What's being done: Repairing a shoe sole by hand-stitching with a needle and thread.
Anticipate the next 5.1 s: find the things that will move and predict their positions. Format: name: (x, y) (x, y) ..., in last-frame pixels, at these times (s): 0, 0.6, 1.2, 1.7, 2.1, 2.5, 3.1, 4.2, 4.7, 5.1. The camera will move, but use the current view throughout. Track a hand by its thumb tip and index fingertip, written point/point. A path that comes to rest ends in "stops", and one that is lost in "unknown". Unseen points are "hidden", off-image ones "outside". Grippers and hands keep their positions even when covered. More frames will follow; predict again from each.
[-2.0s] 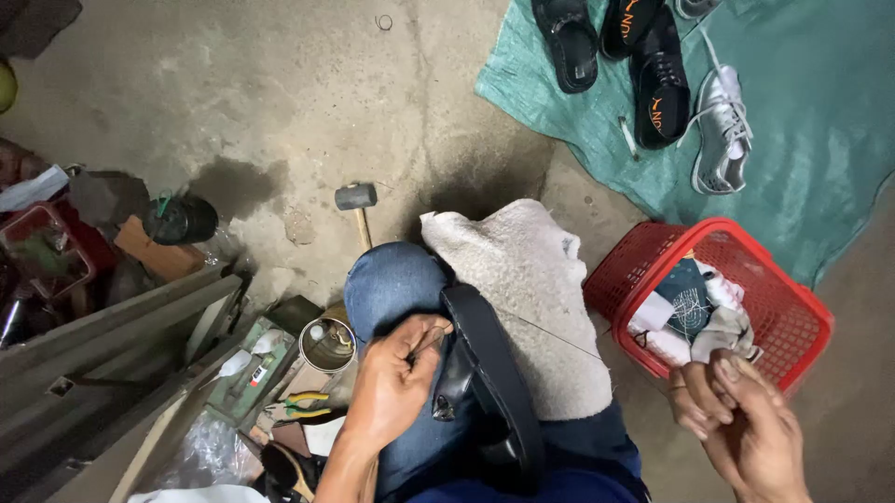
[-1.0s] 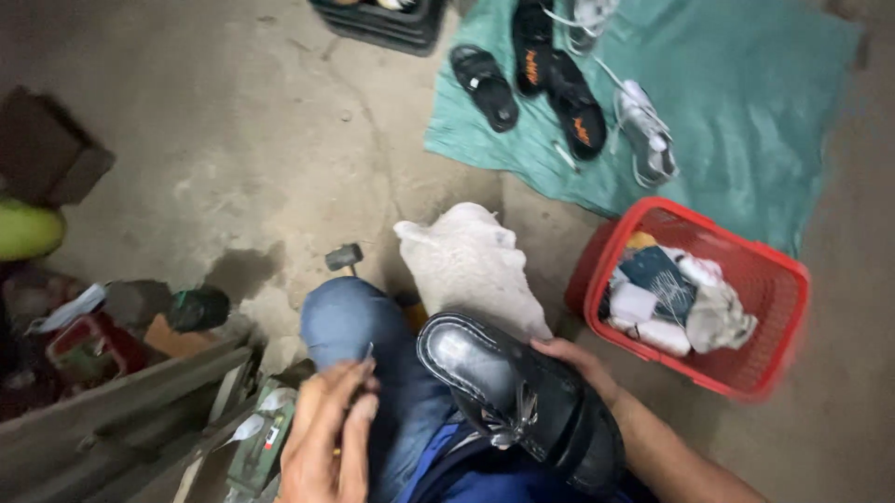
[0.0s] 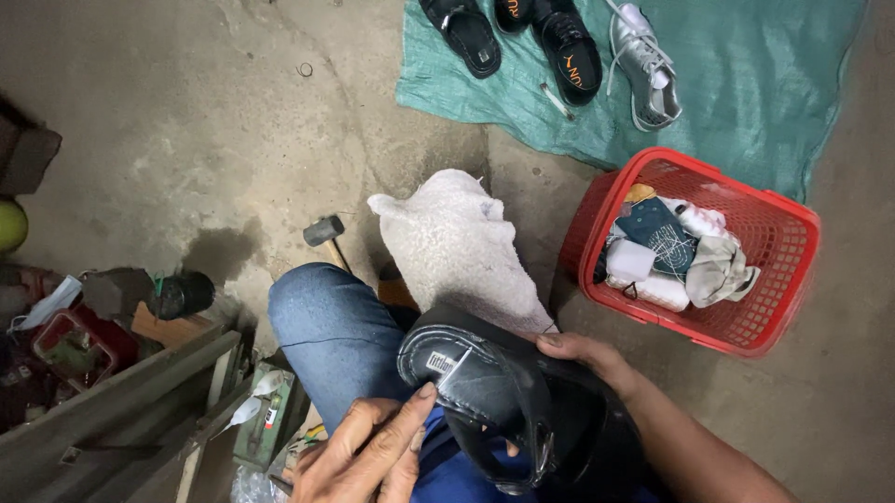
black sandal with red sole logo: (517, 405) (520, 392) (496, 361) (480, 351) (476, 355) (464, 373) (430, 468) (405, 370) (393, 380) (395, 373)
wooden-handled stitching awl: (420, 412) (425, 390) (413, 357) (412, 339) (415, 346) (403, 363) (351, 450) (347, 375) (322, 389) (328, 371)
left hand: (404, 424)/(429, 389) (406, 416)/(436, 364) (389, 366)/(428, 335) (426, 331)/(436, 323) (431, 339)/(437, 331) (424, 353)/(423, 351) (361, 428)/(381, 412) (358, 355)/(342, 384) (328, 397)/(339, 364) (340, 375)/(349, 344)
right hand: (539, 345)/(494, 340) (526, 408)/(512, 333) (487, 387)/(478, 331) (477, 381)/(470, 310) (468, 377)/(471, 309) (447, 413)/(480, 317) (456, 471)/(433, 427) (381, 375)/(406, 302) (380, 414)/(402, 314) (387, 407)/(408, 310)

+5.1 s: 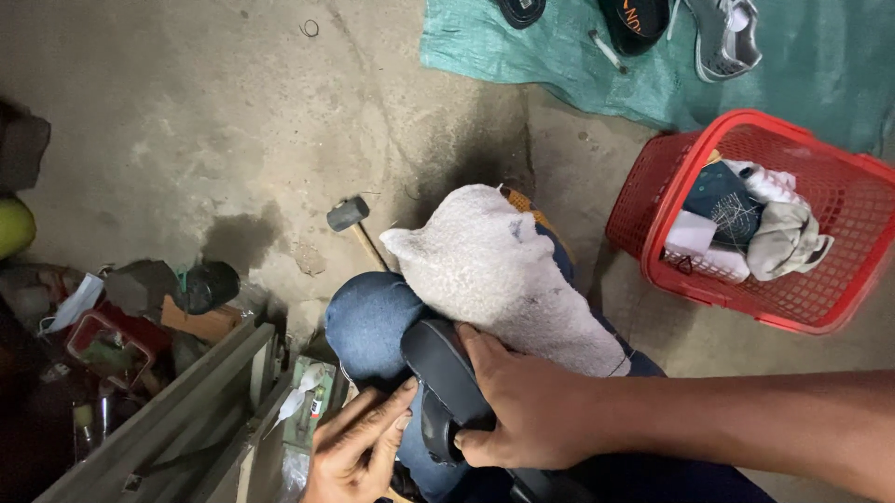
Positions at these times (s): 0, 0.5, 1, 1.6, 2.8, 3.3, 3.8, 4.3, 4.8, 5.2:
black sandal with red sole logo: (459, 402) (461, 403) (456, 447) (467, 497) (464, 441) (455, 444) (431, 499) outside outside outside
wooden-handled stitching awl: (392, 414) (397, 422) (378, 417) (373, 470) (396, 425) (400, 439) hidden hidden hidden hidden
thin black thread: (604, 362) (604, 362) (604, 362) (604, 362) (604, 362) (604, 362) (604, 362) (469, 387) (457, 401) (457, 409)
left hand: (404, 415)/(412, 383) (415, 403)/(422, 382) (391, 407)/(380, 381) (387, 451)/(387, 428) (408, 414)/(399, 419) (401, 418)/(396, 425) (369, 488)/(364, 429) outside/(385, 481) outside/(385, 494) outside
right hand: (457, 444)/(463, 325) (454, 442)/(466, 325) (431, 500)/(451, 347) outside/(455, 408) (440, 451)/(453, 342) (437, 447)/(444, 346) outside/(410, 396) outside outside outside

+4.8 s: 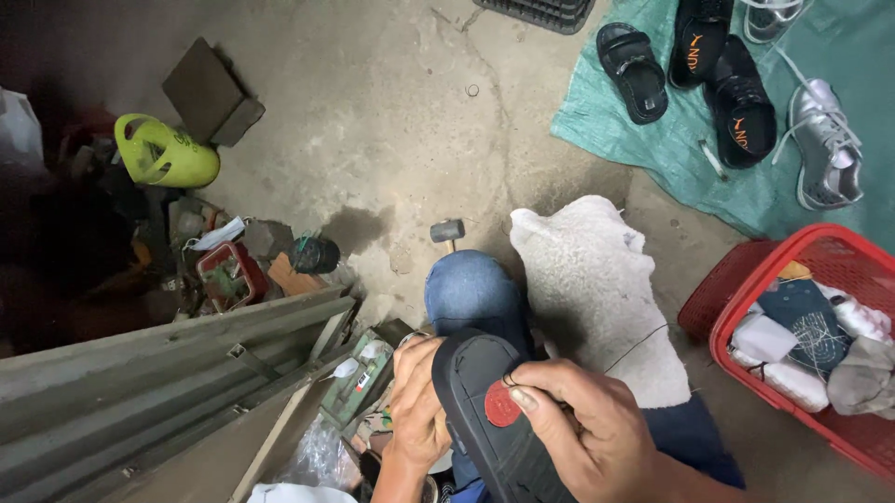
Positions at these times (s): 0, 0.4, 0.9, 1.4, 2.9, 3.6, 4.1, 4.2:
black sandal with red sole logo: (512, 444) (504, 451) (504, 452) (513, 443) (595, 420) (587, 386) (548, 380) (547, 378)
wooden-handled stitching awl: hidden hidden hidden hidden (534, 449) (463, 404) (452, 367) (452, 365)
thin black thread: (510, 380) (509, 380) (511, 374) (523, 365) (659, 354) (659, 354) (650, 363) (653, 362)
left hand: (453, 397)/(460, 374) (448, 410)/(454, 379) (447, 414)/(453, 381) (450, 410)/(459, 377) (486, 412)/(451, 325) (431, 392)/(451, 407) (398, 331)/(410, 360) (397, 335)/(406, 361)
right hand: (523, 398)/(511, 381) (523, 402)/(510, 387) (524, 393)/(510, 382) (538, 376)/(521, 372) (604, 375)/(572, 355) (600, 366)/(547, 313) (523, 355)/(537, 304) (524, 357)/(540, 301)

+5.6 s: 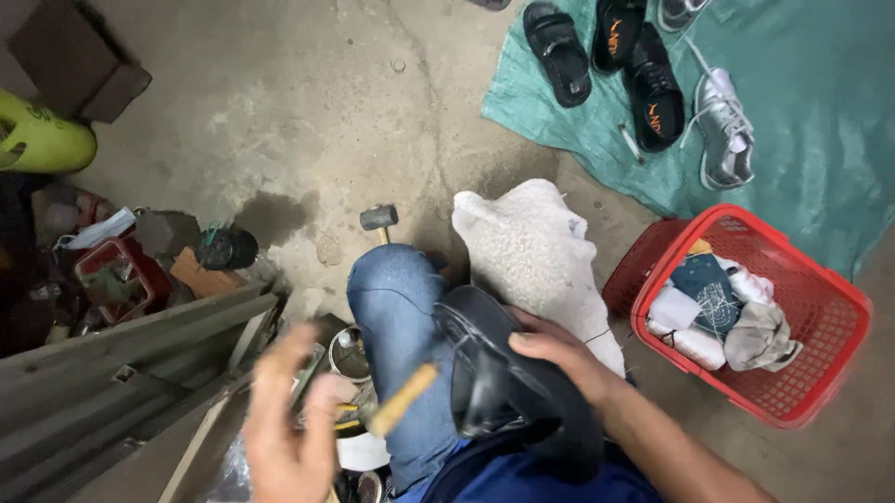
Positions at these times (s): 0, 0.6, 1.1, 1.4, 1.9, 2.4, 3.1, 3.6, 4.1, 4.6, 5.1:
black sandal with red sole logo: (517, 384) (469, 372) (465, 367) (463, 367) (478, 385) (456, 414) (484, 375) (489, 378) (486, 381) (486, 366) (485, 355)
wooden-handled stitching awl: (403, 398) (387, 372) (406, 352) (405, 356) (376, 381) (366, 403) (403, 391) (402, 393) (392, 400) (397, 383) (399, 372)
left hand: (334, 380)/(312, 330) (406, 372)/(414, 352) (428, 352)/(435, 331) (429, 348)/(433, 333) (400, 372)/(406, 351) (387, 391)/(397, 372) (433, 384)/(427, 375) (434, 389)/(403, 405) (409, 403)/(416, 380) (411, 381)/(423, 363) (424, 358)/(422, 357)
right hand: (513, 339)/(475, 318) (440, 374)/(480, 308) (440, 367)/(485, 308) (439, 368)/(483, 308) (457, 351)/(471, 300) (425, 439)/(442, 322) (456, 342)/(447, 320) (462, 341)/(442, 328) (460, 359)/(459, 317) (456, 337)/(458, 318) (456, 324)/(463, 336)

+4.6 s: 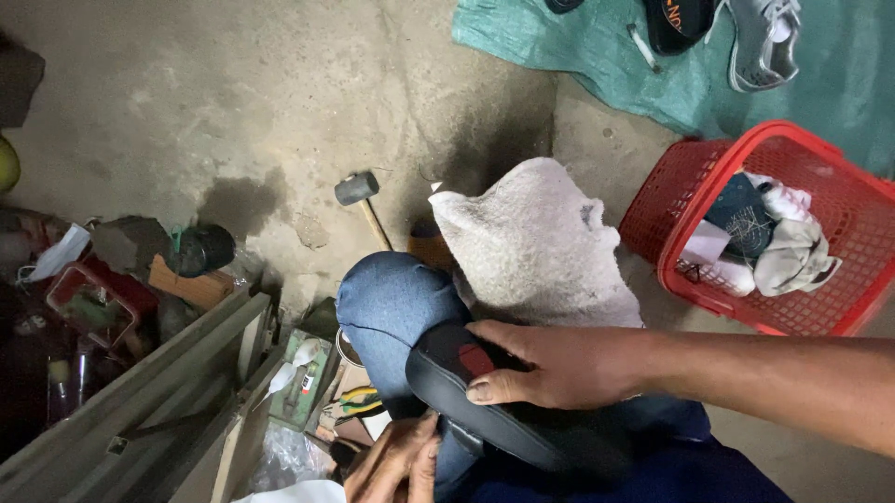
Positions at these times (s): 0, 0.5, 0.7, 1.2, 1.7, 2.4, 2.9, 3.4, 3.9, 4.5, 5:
black sandal with red sole logo: (510, 408) (509, 403) (509, 404) (469, 470) (521, 444) (514, 426) (507, 422) (513, 412) (518, 404) (502, 408) (504, 406)
wooden-handled stitching awl: (411, 447) (411, 439) (408, 433) hidden hidden hidden hidden (437, 392) (441, 384) (356, 441) (366, 416)
thin black thread: (618, 350) (618, 350) (618, 350) (618, 350) (617, 342) (532, 381) (513, 333) (592, 392) (605, 388) (411, 346) (410, 361)
left hand: (427, 441)/(437, 414) (437, 417)/(435, 409) (439, 413)/(426, 407) (383, 444)/(392, 422) (426, 415)/(440, 410) (442, 389)/(443, 383) (444, 383)/(438, 379) (470, 403)/(451, 367) (478, 397)/(457, 364) (407, 434)/(356, 455) (415, 411)/(378, 432)
right hand: (471, 392)/(468, 339) (469, 378)/(478, 372) (470, 379)/(466, 357) (455, 499)/(453, 383) (716, 230)/(719, 228) (598, 418)/(568, 426) (530, 358)/(487, 315) (600, 326)/(486, 343) (577, 320)/(488, 331) (527, 359)/(472, 331) (575, 385)/(553, 369)

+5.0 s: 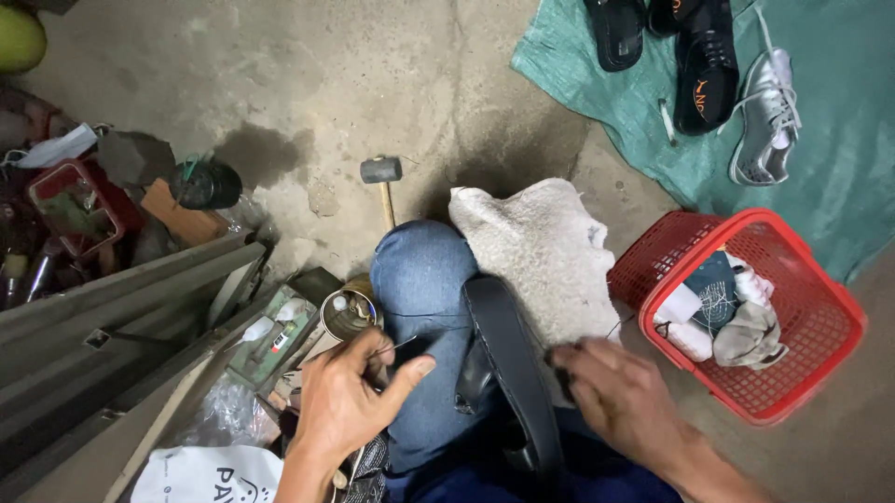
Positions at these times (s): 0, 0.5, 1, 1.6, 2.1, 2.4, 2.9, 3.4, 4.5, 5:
black sandal with red sole logo: (510, 374) (510, 374) (515, 362) (515, 375) (516, 372) (522, 371) (522, 371) (522, 371) (620, 366) (654, 356)
wooden-handled stitching awl: (378, 356) (380, 375) (447, 407) (412, 383) (285, 470) (425, 371) (368, 437) (384, 421) (535, 400) (548, 383)
thin black thread: (427, 319) (440, 309) (423, 320) (603, 332) (603, 332) (548, 320) (553, 328) (585, 336) (446, 340) (446, 340)
left hand: (426, 361)/(383, 375) (427, 361)/(422, 349) (464, 380)/(442, 402) (454, 370)/(451, 366) (330, 443)/(335, 433) (433, 357)/(430, 324) (388, 429)/(407, 383) (408, 400)/(425, 384) (533, 417)/(553, 377) (545, 404)/(557, 369)
right hand: (573, 374)/(556, 356) (678, 433)/(661, 411) (517, 409)/(535, 322) (526, 408)/(539, 335) (536, 396)/(552, 351) (574, 348)/(613, 378) (589, 359)/(620, 388) (693, 394)/(716, 421) (711, 379)/(678, 336) (727, 382)/(691, 326)

